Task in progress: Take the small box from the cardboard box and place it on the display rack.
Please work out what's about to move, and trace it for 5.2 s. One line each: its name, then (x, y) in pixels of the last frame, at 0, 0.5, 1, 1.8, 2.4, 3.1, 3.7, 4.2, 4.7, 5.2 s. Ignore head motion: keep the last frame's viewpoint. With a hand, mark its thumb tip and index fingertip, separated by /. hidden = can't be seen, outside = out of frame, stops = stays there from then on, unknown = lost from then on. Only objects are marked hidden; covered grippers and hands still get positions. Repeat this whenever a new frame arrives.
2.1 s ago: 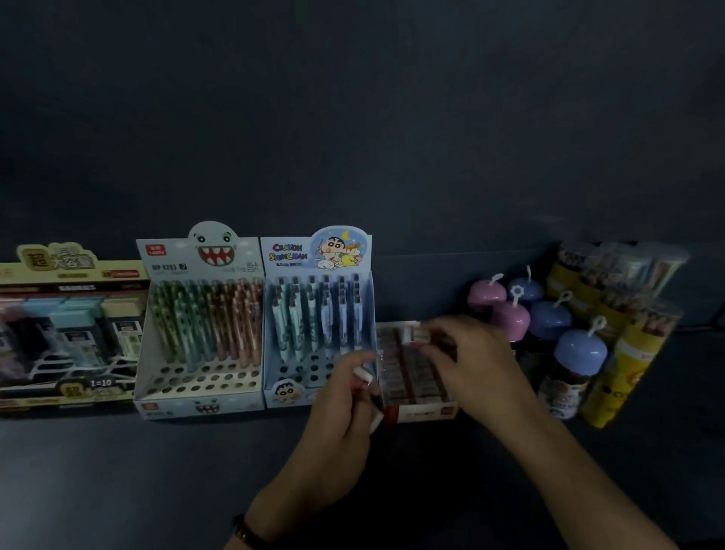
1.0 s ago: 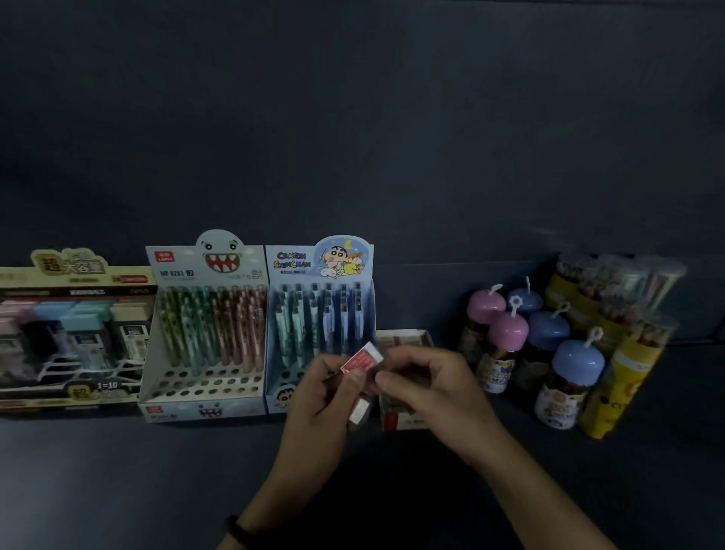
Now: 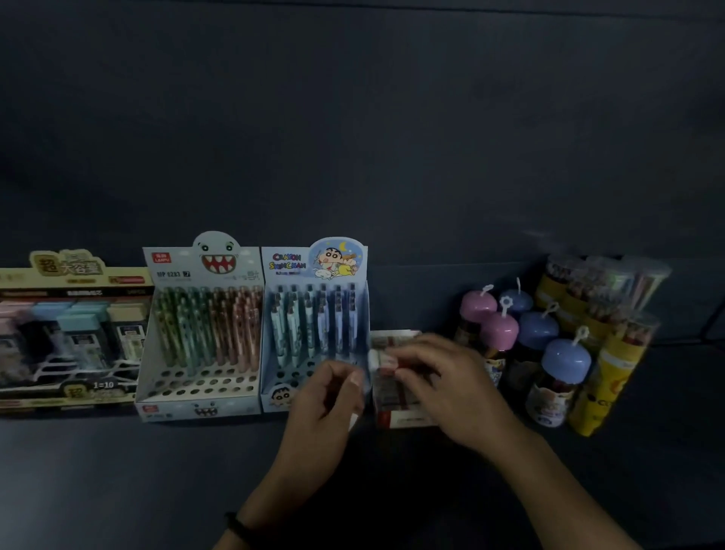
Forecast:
small red and white eraser box: (352, 421) (348, 384) (350, 366) (404, 351) hidden hidden hidden hidden hidden hidden
left hand: (359, 371)/(367, 388) (354, 399)/(348, 381) (335, 360)/(354, 359) (382, 395)/(382, 385) (391, 418)/(404, 408) outside unknown
right hand: (400, 372)/(389, 353) (402, 363)/(396, 366) (388, 356)/(381, 348) (420, 361)/(416, 359) (432, 366)/(427, 364) outside unknown

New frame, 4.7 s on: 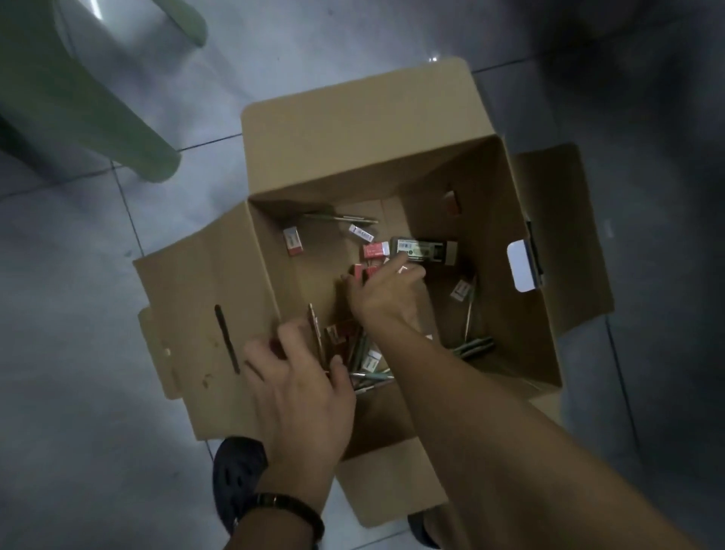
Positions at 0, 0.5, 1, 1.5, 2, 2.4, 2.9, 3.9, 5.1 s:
left hand: (339, 363)/(304, 328) (337, 369)/(302, 329) (328, 285)/(345, 279) unknown
right hand: (355, 271)/(407, 257) (361, 290)/(388, 260) (348, 314)/(378, 245) unknown

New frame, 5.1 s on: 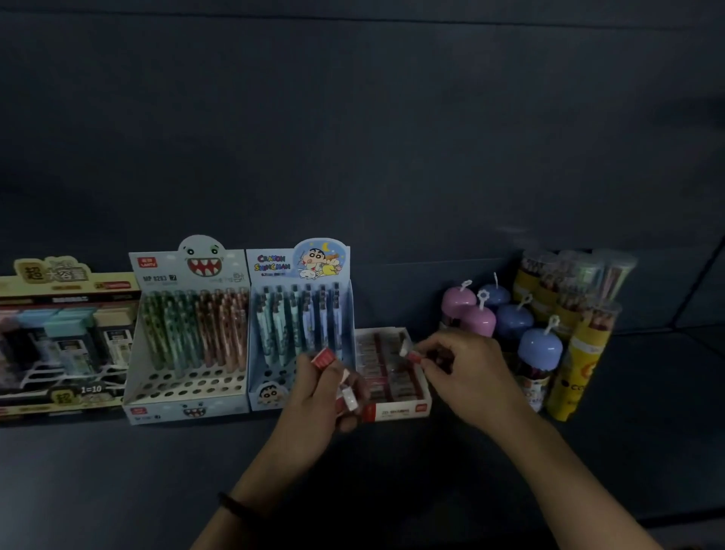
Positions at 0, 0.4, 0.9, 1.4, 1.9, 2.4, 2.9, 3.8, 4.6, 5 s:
small red and white eraser box: (324, 359) (342, 363) (356, 360) (367, 360) (385, 360) hidden hidden hidden hidden hidden
small red and white eraser box: (348, 398) (344, 406) (347, 402) (343, 400) (319, 389) (318, 365) (341, 366) (365, 374) hidden hidden
small red and white eraser box: hidden hidden hidden hidden hidden (304, 370) (317, 368) hidden (342, 360) (366, 367)
left hand: (338, 361)/(339, 367) (346, 366)/(363, 371) (349, 368)/(360, 365) (342, 360)/(361, 360) (301, 343)/(334, 370) (332, 375)/(317, 362) (335, 359)/(340, 363) (350, 366)/(358, 383) (342, 372)/(346, 350) (345, 371)/(355, 355)
right hand: (422, 360)/(414, 351) (410, 372)/(399, 369) (402, 348)/(389, 342) (377, 371)/(375, 356) (397, 368)/(397, 360) (381, 389)/(376, 384) (369, 359)/(360, 342) (378, 382)/(379, 375) (412, 386)/(410, 386) (386, 375)/(374, 339)

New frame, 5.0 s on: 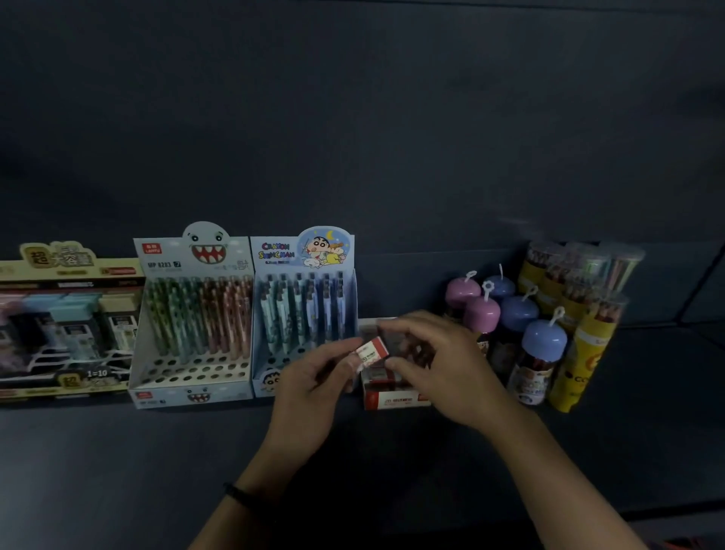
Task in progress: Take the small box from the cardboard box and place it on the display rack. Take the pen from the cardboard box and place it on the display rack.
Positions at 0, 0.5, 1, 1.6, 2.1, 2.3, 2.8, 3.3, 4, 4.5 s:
left hand: (350, 358)/(359, 342) (352, 357)/(355, 347) (363, 383)/(371, 384) (498, 534)/(504, 537) unknown
right hand: (391, 362)/(379, 326) (395, 370)/(394, 362) (392, 389)/(388, 398) outside unknown

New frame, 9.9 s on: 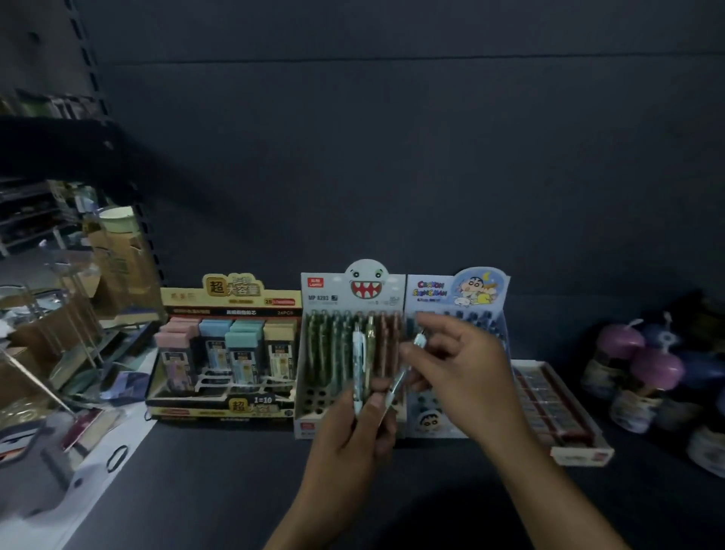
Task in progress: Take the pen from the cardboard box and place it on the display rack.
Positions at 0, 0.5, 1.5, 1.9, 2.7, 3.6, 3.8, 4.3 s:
light blue patterned pen: (406, 367) (492, 346) hidden hidden hidden hidden hidden hidden
olive green pen: (369, 352) (400, 354) (428, 370) (415, 363) (316, 352) hidden hidden hidden
light blue patterned pen: (358, 366) (389, 374) (413, 384) (400, 377) (269, 376) (358, 358) (403, 361) (445, 359)
left hand: (376, 394)/(386, 399) (413, 391)/(404, 384) (417, 409)/(418, 401) (395, 401)/(409, 394) (274, 390)/(282, 371) (353, 401)/(351, 378) (406, 400)/(394, 381) (414, 430)/(425, 410)
right hand: (406, 345)/(416, 311) (501, 323)/(504, 299) (457, 340)/(457, 331) (424, 347)/(429, 322) (321, 335)/(322, 314) (357, 338)/(364, 319) (407, 338)/(412, 317) (450, 345)/(455, 317)

